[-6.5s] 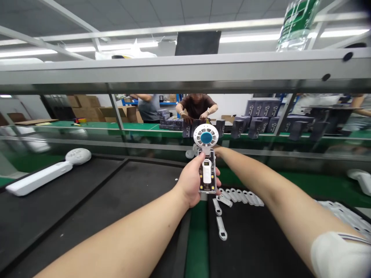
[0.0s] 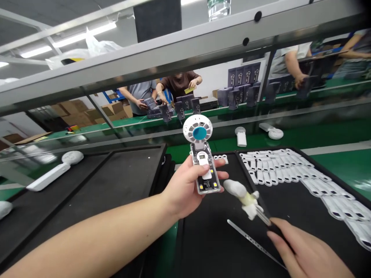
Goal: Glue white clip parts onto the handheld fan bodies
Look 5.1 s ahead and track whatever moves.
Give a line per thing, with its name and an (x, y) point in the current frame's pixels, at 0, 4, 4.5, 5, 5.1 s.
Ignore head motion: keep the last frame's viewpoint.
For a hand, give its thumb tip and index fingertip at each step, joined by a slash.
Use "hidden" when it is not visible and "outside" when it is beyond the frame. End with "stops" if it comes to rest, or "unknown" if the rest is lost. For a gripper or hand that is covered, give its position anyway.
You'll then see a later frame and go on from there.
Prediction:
white handheld fan with blue hub: (202, 154) (207, 157) (209, 161) (214, 168) (216, 169)
cloth-wrapped hammer with black handle: (255, 208) (258, 211) (263, 199) (260, 203) (261, 204)
white clip plate with window: (204, 164) (210, 168) (210, 177) (211, 179) (213, 179)
left hand: (212, 166)/(210, 157) (190, 152)/(208, 162) (219, 197)/(222, 170) (218, 199)/(228, 184) (220, 195)/(228, 184)
right hand: (271, 236)/(269, 227) (251, 230)/(245, 229) (279, 222)/(283, 228) (271, 226)/(280, 234) (271, 226)/(279, 234)

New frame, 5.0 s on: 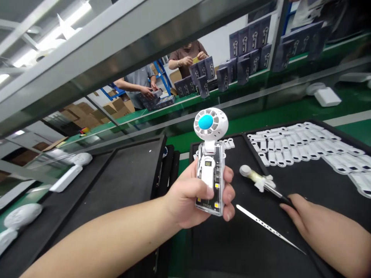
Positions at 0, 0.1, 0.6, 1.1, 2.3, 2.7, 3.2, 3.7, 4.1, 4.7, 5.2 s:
white handheld fan with blue hub: (210, 161) (213, 162) (215, 162) (215, 159) (222, 165) (222, 171) (242, 179) (251, 193) (259, 206) (261, 209) (250, 193)
cloth-wrapped hammer with black handle: (270, 188) (271, 188) (269, 188) (270, 188) (283, 186) (293, 197) stops
perforated metal tweezers: (270, 229) (270, 229) (270, 229) (270, 229) (270, 229) (244, 221) (299, 190) (298, 214) (297, 233) hidden hidden
white clip plate with window: (208, 174) (209, 173) (211, 186) (217, 173) (213, 174) (216, 181) (230, 193) (245, 215) (249, 231) (245, 231) (238, 212)
left hand: (216, 197)/(228, 178) (219, 192)/(229, 178) (212, 163)/(228, 169) (228, 190)/(225, 171) (224, 199)/(240, 177) (226, 210)/(239, 185) (253, 222)/(237, 199) (265, 237)/(256, 219) (265, 252)/(256, 235) (268, 254)/(255, 239) (256, 228)/(245, 219)
right hand: (282, 207)/(293, 214) (282, 207)/(292, 214) (282, 206)/(290, 211) (284, 206)/(292, 214) (295, 199)/(296, 193) (260, 229)/(246, 222) (292, 191)/(278, 181) unknown

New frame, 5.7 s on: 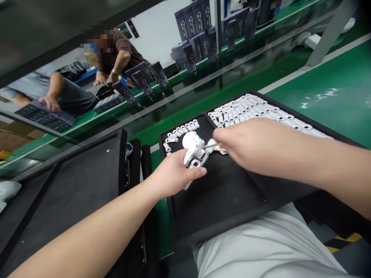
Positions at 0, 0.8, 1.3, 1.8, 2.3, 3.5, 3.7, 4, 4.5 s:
white handheld fan with blue hub: (194, 152) (192, 146) (193, 147) (191, 152) (194, 152) hidden hidden (173, 137) (174, 136)
perforated metal tweezers: (211, 144) (225, 164) stops
white clip plate with window: (195, 164) (205, 164) (210, 163) hidden hidden (209, 167) stops
left hand: (206, 168)/(196, 165) (203, 158)/(199, 150) (206, 172)/(200, 152) (203, 167)/(200, 148) (205, 161)/(205, 146) unknown
right hand: (226, 148)/(222, 148) (195, 164)/(197, 148) (194, 164)/(200, 157) (202, 152)/(203, 139) (201, 154)/(203, 138) (255, 136)/(256, 131) (290, 141)/(292, 140) (292, 148)/(293, 143) (287, 144)/(291, 144)

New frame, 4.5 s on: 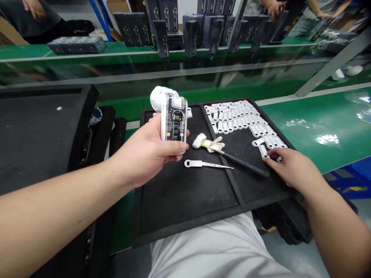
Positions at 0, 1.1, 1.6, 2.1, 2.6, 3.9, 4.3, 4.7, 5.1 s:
white handheld fan with blue hub: (172, 118) (180, 130) (173, 124) (161, 118) (164, 121) (170, 133) (173, 131) (178, 134) (179, 135)
cloth-wrapped hammer with black handle: (225, 154) (225, 154) (225, 154) (248, 158) (308, 168) (217, 153) stops
white clip plate with window: (268, 154) (197, 148) (183, 137) (165, 116) (168, 121) (167, 146) (168, 129) (178, 134) (174, 129)
left hand: (192, 149)/(183, 130) (198, 166)/(196, 130) (190, 154)/(186, 133) (177, 136)/(173, 123) (185, 144)/(180, 128) (172, 114)/(185, 131) (182, 132)/(188, 124) (180, 160)/(192, 131) (174, 153)/(194, 127)
right hand: (266, 158)/(269, 159) (195, 147)/(200, 139) (204, 153)/(209, 132) unknown

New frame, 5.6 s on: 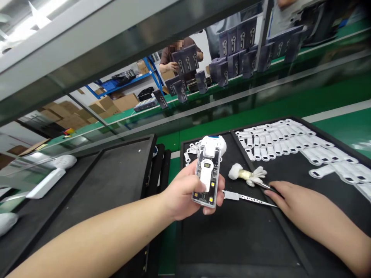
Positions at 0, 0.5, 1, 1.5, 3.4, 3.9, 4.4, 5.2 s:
white handheld fan with blue hub: (208, 170) (207, 169) (213, 173) (217, 177) hidden hidden hidden hidden
white handheld fan with blue hub: (6, 224) (6, 224) (6, 224) (6, 224) hidden hidden (102, 151) (211, 152)
white clip plate with window: (206, 174) (205, 175) (211, 187) (213, 192) hidden hidden hidden hidden
white clip plate with window: hidden hidden hidden hidden hidden hidden (296, 178) (224, 177)
left hand: (209, 191)/(215, 169) (209, 186)/(214, 168) (222, 192)/(218, 177) (224, 199)/(222, 182) unknown

